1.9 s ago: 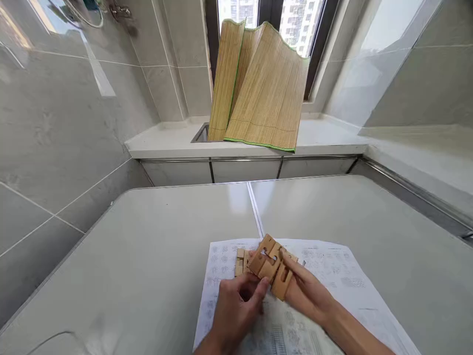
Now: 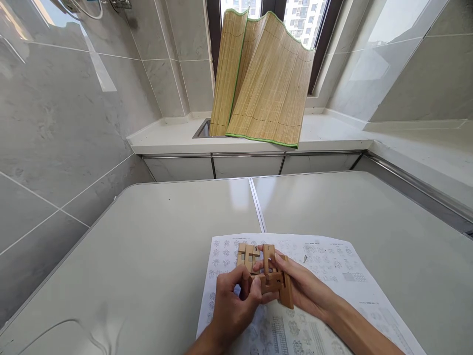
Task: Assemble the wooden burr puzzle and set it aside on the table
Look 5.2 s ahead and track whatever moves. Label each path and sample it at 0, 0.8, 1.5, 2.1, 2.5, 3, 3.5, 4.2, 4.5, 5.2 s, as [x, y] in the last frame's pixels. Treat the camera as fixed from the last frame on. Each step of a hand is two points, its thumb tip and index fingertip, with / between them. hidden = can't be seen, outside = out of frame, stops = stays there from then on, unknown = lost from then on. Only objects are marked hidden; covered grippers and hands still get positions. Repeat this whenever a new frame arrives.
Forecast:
brown notched wooden slat: [268, 282] [268, 281] [267, 281] [269, 284] [269, 284] [264, 275] [262, 273] [264, 274] [264, 274] [266, 261]
brown notched wooden slat: [269, 258] [270, 258] [272, 257] [271, 259] [272, 259] [278, 248] [297, 259] [293, 264] [296, 264] hidden
brown wooden slat with oval slot: [285, 283] [283, 284] [287, 285] [286, 288] [286, 285] [283, 278] [280, 269] [275, 274] [275, 273] [274, 258]
left hand: [261, 280]/[245, 299] [260, 275]/[246, 295] [268, 277]/[262, 301] [268, 280]/[271, 308] [270, 282]/[265, 307] [261, 271]/[259, 313] [261, 268]/[257, 304] [266, 273]/[261, 308] [266, 270]/[261, 308] [259, 264]/[257, 282]
right hand: [275, 254]/[260, 247] [274, 253]/[260, 247] [278, 253]/[264, 248] [278, 253]/[262, 249] [284, 250]/[266, 254] [288, 247]/[269, 248] [282, 261]/[274, 262] [274, 268]/[269, 275] [275, 265]/[271, 278] [280, 253]/[287, 265]

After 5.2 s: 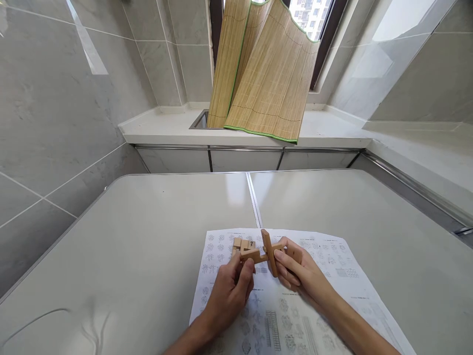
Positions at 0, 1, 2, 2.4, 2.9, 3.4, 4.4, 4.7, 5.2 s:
brown notched wooden slat: [261, 256] [270, 262] [278, 273] [277, 271] [270, 254] [272, 262] [283, 279] [283, 298] [283, 306]
brown notched wooden slat: hidden [297, 296] hidden hidden [301, 275] [305, 254] [293, 249] [289, 248] [290, 284]
brown wooden slat with oval slot: [269, 253] [265, 263] [271, 277] [271, 276] [262, 261] [266, 266] [275, 283] [274, 299] [272, 308]
left hand: [253, 259]/[251, 277] [262, 263]/[263, 287] [267, 271]/[265, 303] [267, 271]/[265, 303] [260, 261]/[261, 286] [264, 267]/[266, 293] [272, 280]/[271, 305] [269, 295]/[271, 312] [269, 299]/[272, 313]
right hand: [275, 249]/[282, 260] [267, 264]/[260, 257] [264, 286]/[267, 277] [266, 289]/[267, 277] [295, 244]/[291, 239] [304, 224]/[296, 224] [297, 229]/[295, 238] [293, 233]/[287, 244] [279, 253]/[282, 266]

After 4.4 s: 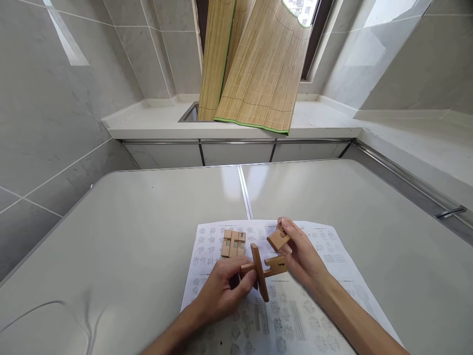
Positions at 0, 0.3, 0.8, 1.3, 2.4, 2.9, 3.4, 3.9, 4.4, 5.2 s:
brown notched wooden slat: [268, 269] [268, 287] [267, 294] [270, 297] [270, 296] [272, 284] [270, 282] [271, 281] [270, 281] [267, 276]
brown notched wooden slat: [279, 240] [274, 239] [274, 273] [275, 276] [261, 277] [262, 274] [257, 276] [259, 278] [261, 277] [259, 262]
brown wooden slat with oval slot: [260, 273] [260, 289] [257, 297] [258, 299] [249, 293] hidden hidden hidden hidden [250, 279]
left hand: [257, 271]/[256, 294] [255, 284]/[257, 301] [255, 288]/[257, 302] [257, 288]/[263, 303] [255, 266]/[253, 272] [254, 265]/[254, 268] [247, 257]/[251, 268] [253, 269]/[254, 262] [257, 280]/[254, 265] [250, 257]/[253, 260]
right hand: [282, 220]/[282, 229] [278, 224]/[273, 235] [264, 244]/[267, 257] [259, 251]/[263, 260] [256, 253]/[260, 262] [259, 247]/[262, 257] [256, 249]/[256, 259] [255, 249]/[255, 258] [256, 250]/[258, 259] [259, 244]/[257, 252]

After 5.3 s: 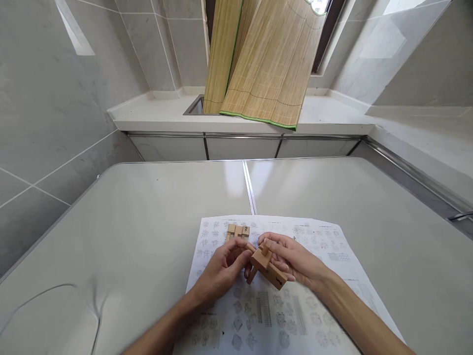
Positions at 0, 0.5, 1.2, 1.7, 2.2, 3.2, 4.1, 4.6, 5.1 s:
brown notched wooden slat: [271, 271] [270, 275] [278, 271] [262, 268] [259, 267] [258, 269] [257, 270] [255, 264] [279, 215]
brown notched wooden slat: [262, 256] [262, 259] [267, 244] [257, 241] [257, 245] [257, 247] [255, 254] [255, 247] [282, 210]
brown wooden slat with oval slot: [252, 273] [250, 276] [253, 260] [248, 250] [245, 253] [244, 255] [245, 257] [241, 253] [275, 215]
left hand: [255, 250]/[255, 257] [254, 251]/[253, 260] [263, 274]/[263, 246] [274, 302]/[255, 236] [269, 295]/[255, 237] [268, 295]/[255, 236] [268, 298]/[255, 237] [264, 288]/[248, 230] [249, 262]/[241, 227]
right hand: [263, 240]/[260, 248] [262, 242]/[259, 251] [269, 236]/[263, 245] [264, 238]/[260, 244] [265, 243]/[262, 247] [264, 245]/[263, 247] [258, 256]/[259, 256] [261, 253]/[255, 251] [291, 217]/[292, 216]

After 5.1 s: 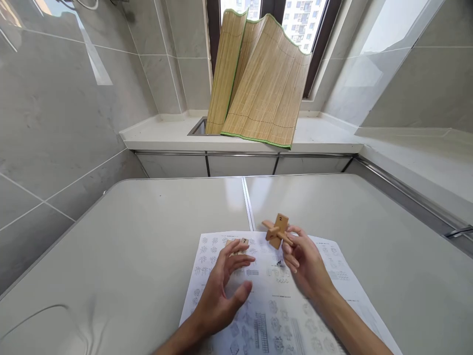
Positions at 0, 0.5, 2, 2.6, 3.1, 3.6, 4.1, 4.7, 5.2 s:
brown notched wooden slat: [277, 232] [314, 224] stops
brown notched wooden slat: [279, 227] [317, 218] [316, 222] stops
brown wooden slat with oval slot: [273, 232] [310, 223] stops
pale notched wooden block: [227, 255] [226, 257] [240, 268] [245, 265] [248, 261] [248, 269] [251, 280] [253, 292] [249, 288]
pale notched block with dark mark: [243, 249] [243, 249] [256, 260] [266, 248] [263, 251] [260, 266] [259, 281] [260, 294] [256, 292]
left hand: [247, 279]/[241, 243] [236, 263]/[240, 249] [242, 282]/[245, 246] [244, 283]/[240, 245] [247, 282]/[237, 240] [243, 275]/[246, 244] [253, 295]/[253, 255] [252, 323]/[258, 270] [238, 309]/[260, 270]
right hand: [288, 234]/[290, 233] [310, 222]/[305, 223] [255, 273]/[252, 241] [258, 261]/[262, 234] [255, 272]/[257, 236] [250, 294]/[246, 247] [249, 308]/[244, 265] [248, 315]/[234, 270] [246, 320]/[243, 268]

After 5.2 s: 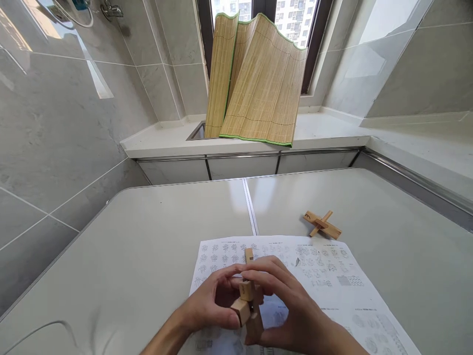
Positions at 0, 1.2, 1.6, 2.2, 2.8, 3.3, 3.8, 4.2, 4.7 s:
pale notched wooden block: [242, 309] [234, 270] [239, 277] [235, 267] stops
pale notched wooden block: [249, 257] [249, 257] [249, 257] [245, 270] [247, 273] [250, 275] [247, 273] [250, 276] [245, 269]
pale notched block with dark mark: [252, 311] [272, 252] [271, 251] [265, 262] [258, 278] [254, 281] [245, 269] [247, 267] [244, 261]
left hand: [236, 329]/[261, 279] [240, 280]/[235, 247] [246, 285]/[256, 261] [248, 289]/[242, 280] [253, 293]/[242, 270] [260, 297]/[247, 276] [257, 292]/[238, 266] [259, 297]/[235, 257] [253, 283]/[231, 256]
right hand: [249, 336]/[241, 279] [260, 262]/[271, 242] [260, 262]/[269, 241] [256, 279]/[263, 254] [248, 295]/[263, 274] [238, 303]/[260, 278] [249, 280]/[256, 266] [259, 267]/[253, 263] [256, 267]/[255, 253]

